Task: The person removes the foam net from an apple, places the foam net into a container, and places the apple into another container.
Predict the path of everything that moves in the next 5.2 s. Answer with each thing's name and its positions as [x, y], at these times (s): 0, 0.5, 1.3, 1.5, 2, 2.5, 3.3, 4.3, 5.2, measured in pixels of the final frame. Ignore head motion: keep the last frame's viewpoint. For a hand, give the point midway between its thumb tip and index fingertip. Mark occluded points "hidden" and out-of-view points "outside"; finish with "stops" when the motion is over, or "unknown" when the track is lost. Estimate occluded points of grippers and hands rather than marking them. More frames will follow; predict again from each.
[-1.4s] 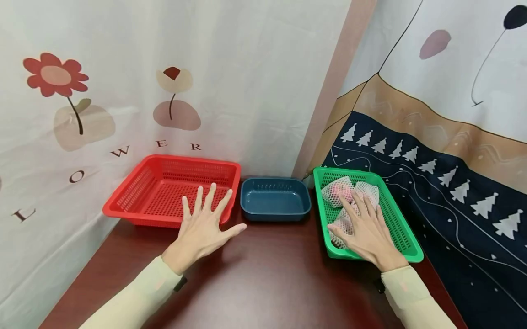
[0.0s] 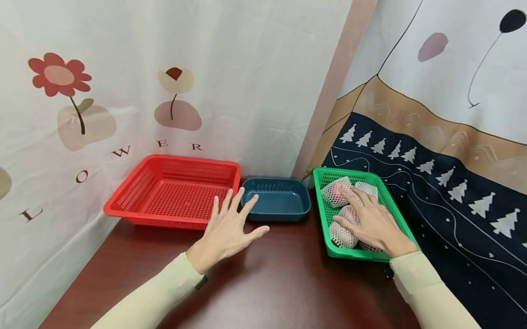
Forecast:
left hand: [255, 212] [264, 211] [277, 216] [280, 217] unknown
right hand: [332, 205] [333, 204] [328, 204] [328, 204] [328, 204] [328, 206] [328, 198] [329, 191] [324, 188]

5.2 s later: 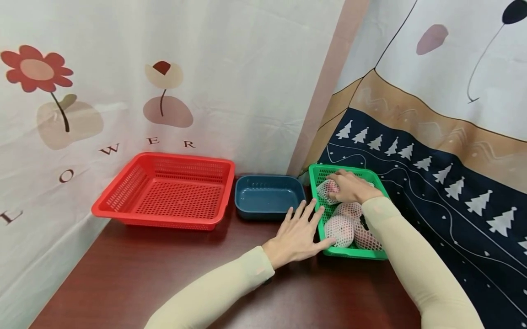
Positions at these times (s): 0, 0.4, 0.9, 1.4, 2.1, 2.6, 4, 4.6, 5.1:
right hand: [320, 186] [317, 184] [321, 192] [323, 192] [327, 189] [328, 194] [323, 185] stops

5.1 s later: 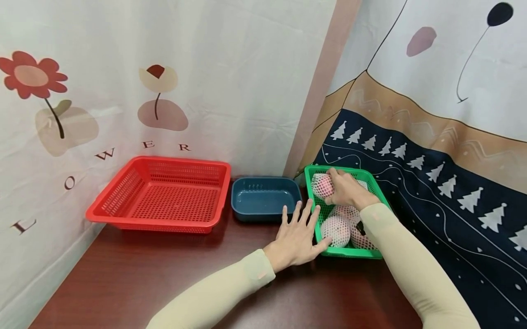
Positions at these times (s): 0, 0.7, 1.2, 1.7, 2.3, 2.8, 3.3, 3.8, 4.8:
red apple: [326, 186] [330, 188] [330, 192] [331, 192] [329, 197] [322, 200] [316, 206] [307, 212] [283, 223]
white foam net: [322, 186] [326, 188] [326, 191] [327, 192] [325, 195] [317, 198] [311, 204] [302, 210] [278, 221]
right hand: [319, 186] [323, 189] [325, 191] [324, 192] [323, 195] [314, 198] [308, 204] [300, 210] [275, 222]

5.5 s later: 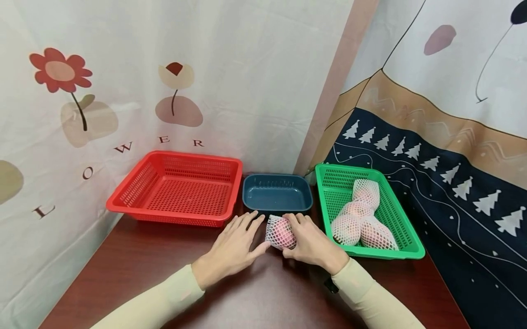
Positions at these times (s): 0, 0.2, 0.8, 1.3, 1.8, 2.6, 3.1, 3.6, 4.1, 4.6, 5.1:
red apple: [285, 233] [283, 235] [282, 236] [281, 236] [281, 233] [280, 231] [280, 231] [278, 232] [273, 235] [269, 237] [264, 231]
left hand: [259, 229] [259, 230] [257, 230] [257, 230] [254, 227] [253, 228] [257, 231] [265, 233] [267, 236] [268, 238] [263, 232]
right hand: [276, 233] [275, 236] [272, 235] [272, 235] [272, 233] [270, 231] [271, 231] [269, 231] [267, 230] [265, 233] [270, 229]

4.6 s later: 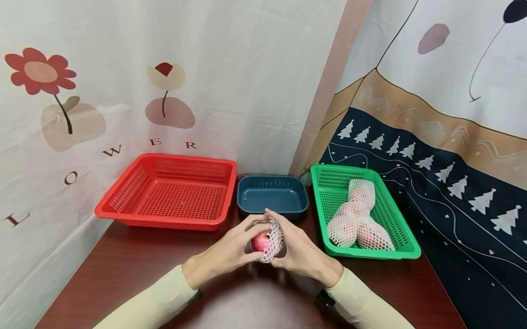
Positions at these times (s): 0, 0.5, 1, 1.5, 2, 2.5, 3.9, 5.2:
red apple: [264, 240] [259, 235] [255, 233] [253, 233] [254, 232] [255, 231] [255, 230] [251, 228]
white foam net: [273, 239] [274, 232] [267, 231] [265, 231] [264, 230] [264, 228] [269, 230] [291, 227]
left hand: [264, 242] [258, 236] [253, 235] [251, 233] stops
right hand: [260, 236] [265, 232] [268, 236] [268, 236] [266, 231] [269, 232] [263, 234] [284, 219]

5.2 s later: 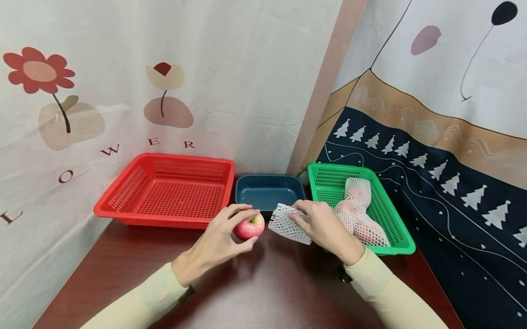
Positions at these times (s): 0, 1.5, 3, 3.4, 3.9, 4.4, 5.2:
red apple: [249, 226] [252, 235] [252, 234] [252, 233] [248, 225] [243, 216] [227, 197]
white foam net: [289, 224] [275, 184] [269, 198] stops
left hand: [251, 228] [252, 238] [254, 236] [253, 235] [250, 227] [244, 218] [227, 196]
right hand: [282, 217] [268, 177] [262, 205] [264, 204] [264, 197] [267, 194] [277, 199]

